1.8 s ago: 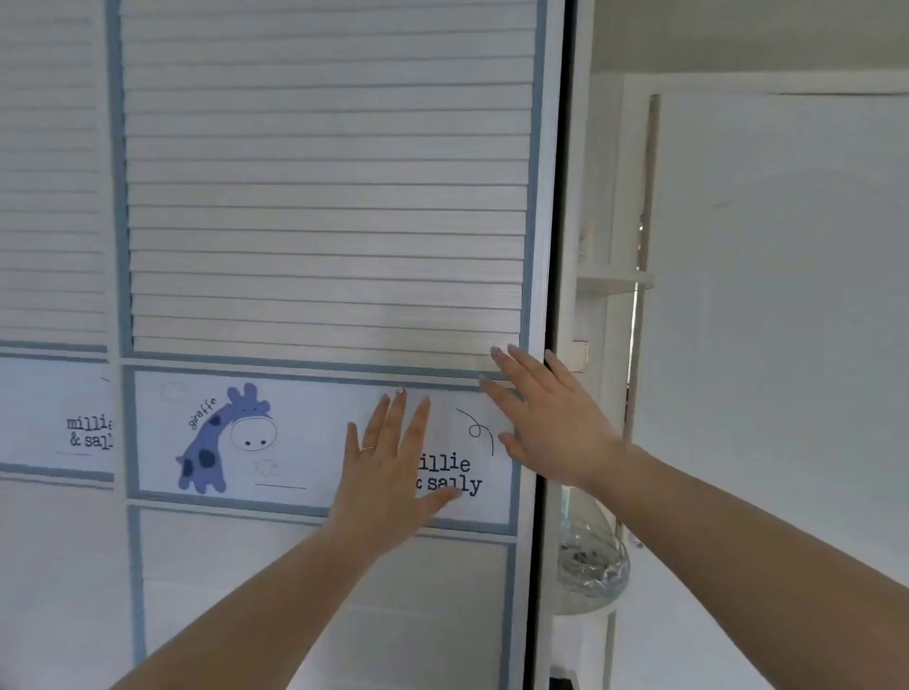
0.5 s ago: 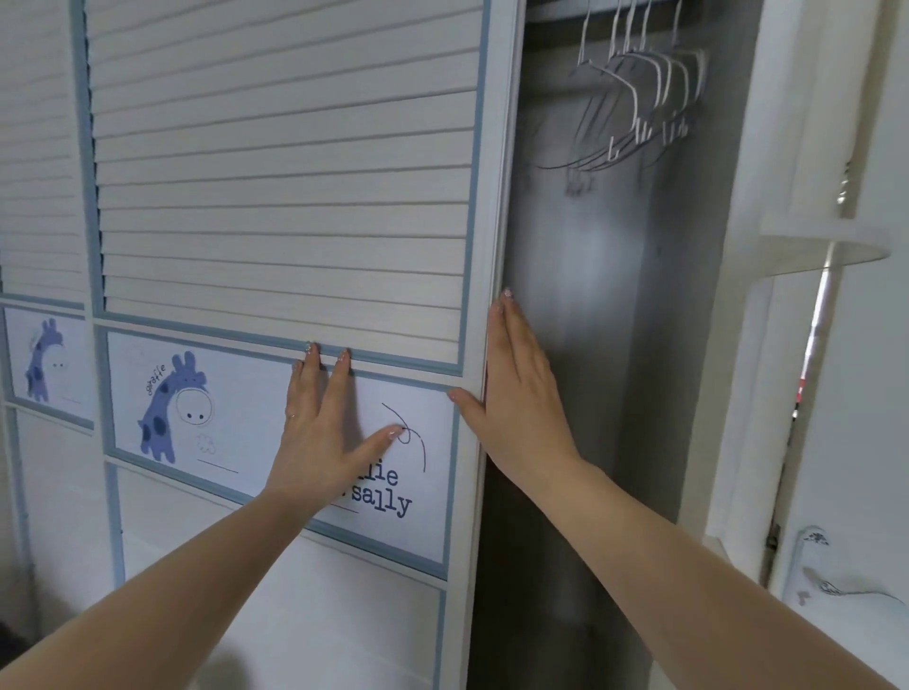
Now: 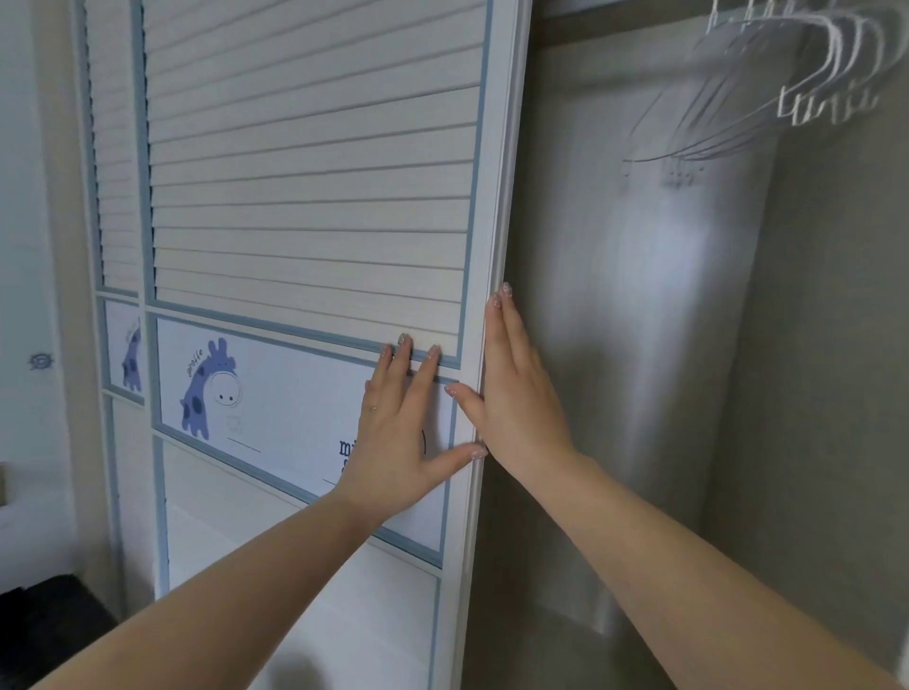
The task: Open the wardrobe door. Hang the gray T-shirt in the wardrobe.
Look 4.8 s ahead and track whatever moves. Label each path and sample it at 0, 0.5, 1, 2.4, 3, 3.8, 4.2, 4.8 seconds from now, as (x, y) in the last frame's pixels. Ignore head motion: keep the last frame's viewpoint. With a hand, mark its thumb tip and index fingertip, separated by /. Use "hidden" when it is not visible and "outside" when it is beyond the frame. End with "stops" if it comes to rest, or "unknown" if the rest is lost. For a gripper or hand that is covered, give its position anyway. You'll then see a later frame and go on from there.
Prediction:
white louvered sliding wardrobe door: (313, 313) (253, 306) (210, 296) (145, 289) stops
left hand: (486, 435)/(435, 343) (398, 412)/(355, 332) (322, 391)/(290, 319) (229, 394)/(213, 357) unknown
right hand: (445, 376)/(497, 286) (354, 354)/(394, 280) (295, 353)/(322, 281) (229, 340)/(215, 328) unknown

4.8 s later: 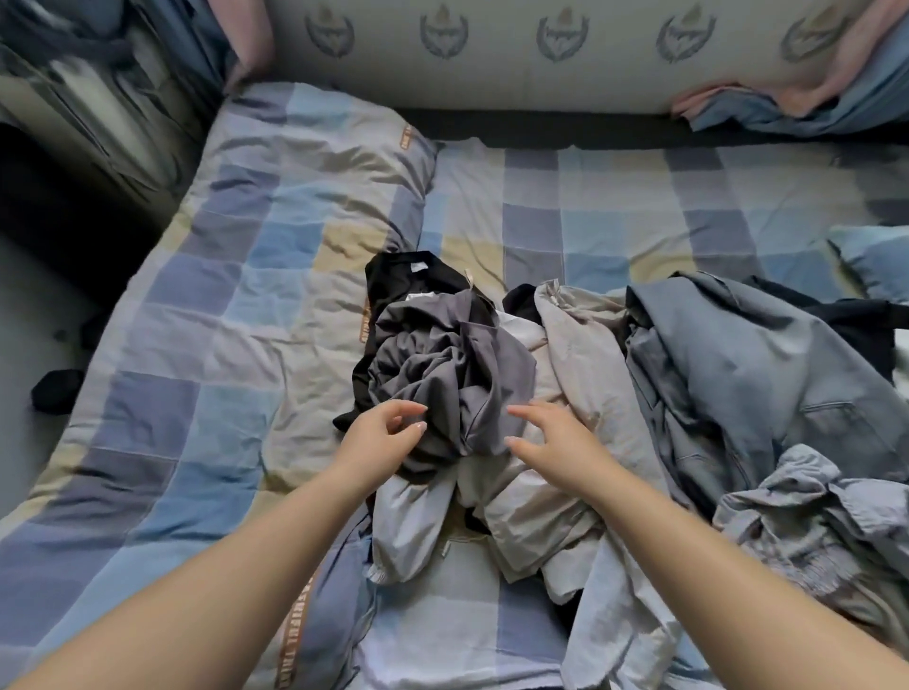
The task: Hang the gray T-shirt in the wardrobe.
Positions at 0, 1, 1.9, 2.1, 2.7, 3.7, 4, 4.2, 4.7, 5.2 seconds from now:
dark gray printed T-shirt: (452, 373) (478, 399) outside hidden hidden hidden hidden hidden hidden hidden
left hand: (425, 424)/(432, 409) (482, 398)/(483, 410) unknown
right hand: (500, 437)/(502, 401) (530, 386)/(512, 370) unknown

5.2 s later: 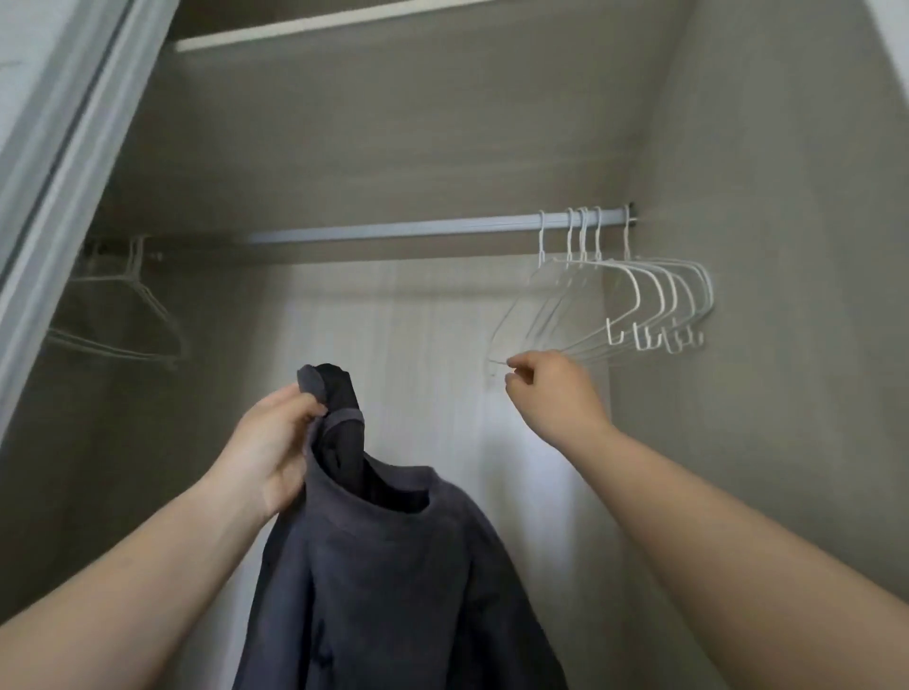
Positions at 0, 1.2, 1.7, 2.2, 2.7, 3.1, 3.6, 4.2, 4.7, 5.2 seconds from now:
dark gray printed T-shirt: (391, 576) (331, 518) outside outside outside outside outside outside outside outside
white wire hanger: (557, 313) (483, 294) (372, 457) (330, 538) (308, 581) (312, 594) (370, 601) (306, 590) (295, 593) (336, 612)
left hand: (328, 414)/(334, 398) (349, 377)/(337, 406) (294, 509)/(287, 499) (166, 567)/(185, 563) (200, 557)/(245, 546) (303, 502)/(303, 524) (336, 508)/(330, 535) (256, 525)/(265, 540) (242, 542)/(248, 560) (328, 556)/(300, 590)
right hand: (513, 371)/(505, 357) (555, 282)/(548, 279) (471, 460)/(448, 453) (451, 531)/(426, 524) (427, 554)/(398, 554) (415, 580)/(397, 569) outside outside outside outside

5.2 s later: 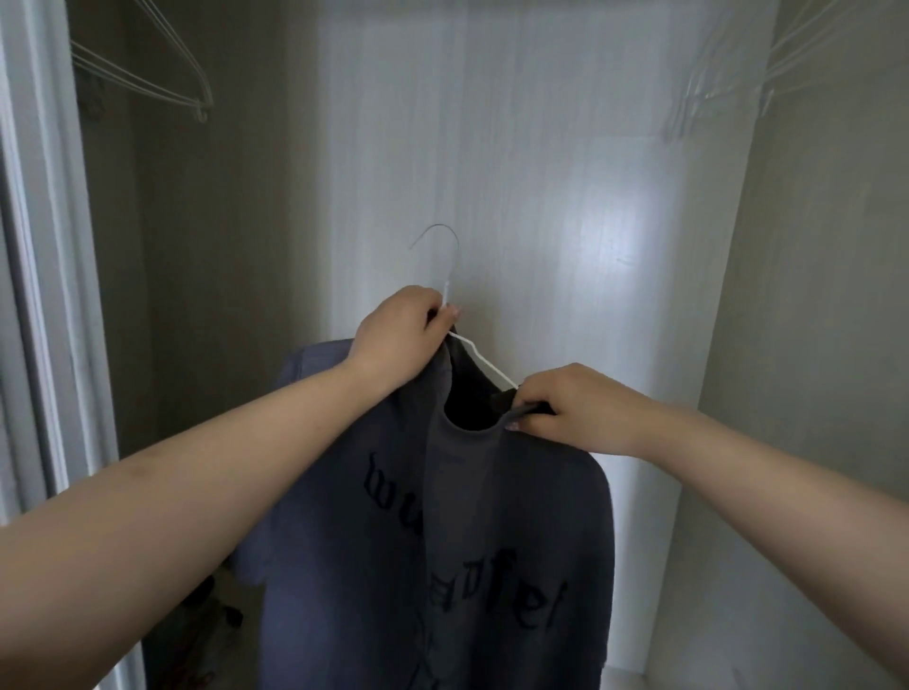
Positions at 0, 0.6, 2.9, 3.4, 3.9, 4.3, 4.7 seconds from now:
dark gray printed T-shirt: (440, 534) (480, 529) hidden (172, 83) (434, 203) (434, 203) hidden
white wire hanger: (462, 356) (486, 324) hidden outside outside outside hidden
left hand: (453, 303)/(432, 332) (401, 310)/(360, 339) unknown
right hand: (509, 416)/(514, 424) (580, 385)/(571, 326) unknown

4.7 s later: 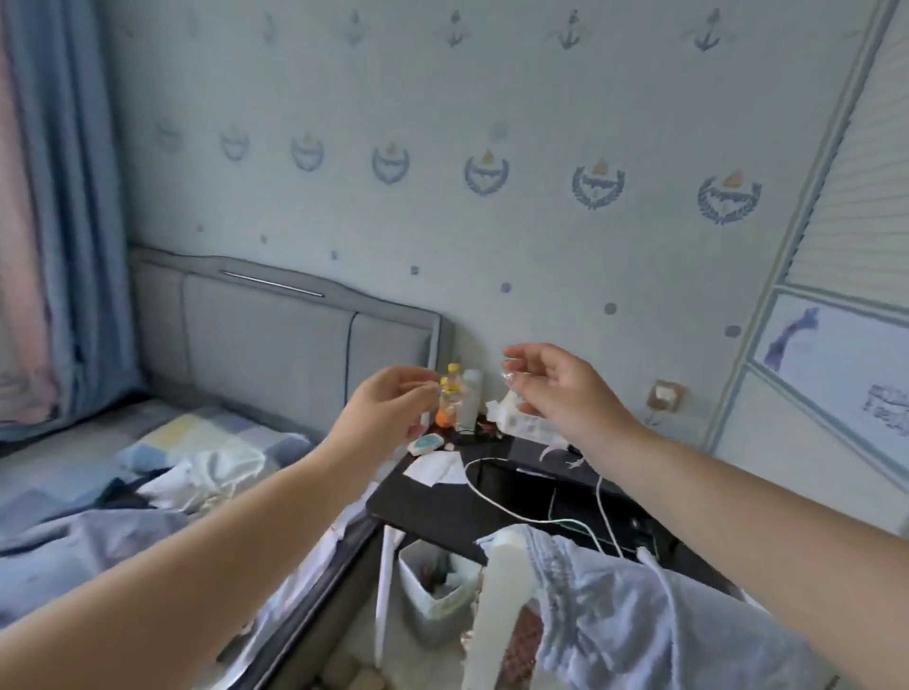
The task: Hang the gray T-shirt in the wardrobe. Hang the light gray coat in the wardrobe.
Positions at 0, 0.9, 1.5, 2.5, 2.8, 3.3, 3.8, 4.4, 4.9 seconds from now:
left hand: (435, 387)/(439, 379) outside outside outside outside outside outside outside outside
right hand: (504, 375)/(499, 356) outside outside outside outside outside outside outside (26, 451)/outside

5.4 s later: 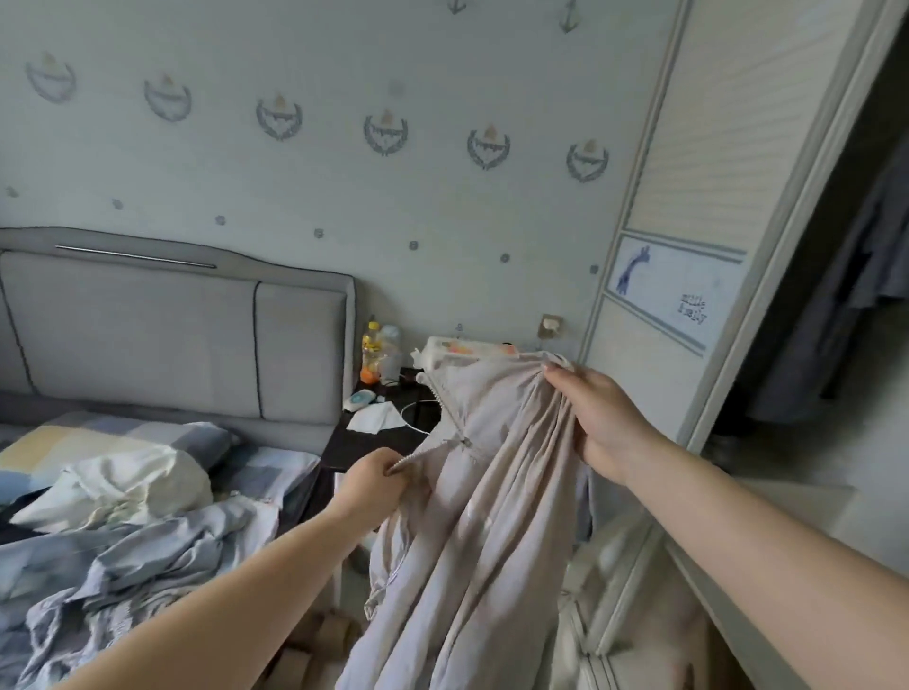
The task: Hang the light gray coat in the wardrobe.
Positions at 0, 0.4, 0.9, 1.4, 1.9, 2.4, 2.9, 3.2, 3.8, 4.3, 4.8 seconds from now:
light gray zippered coat: (483, 526) (578, 520) (601, 447) (722, 442) outside outside outside outside outside outside outside
left hand: (401, 471)/(405, 483) (518, 415)/(515, 405) (633, 341)/(643, 338) (740, 339)/(712, 350) (889, 307)/(898, 358) outside outside outside outside outside outside
right hand: (537, 364)/(524, 366) (653, 437)/(641, 401) (636, 441)/(641, 423) (859, 372)/(864, 376) outside outside outside outside outside outside outside

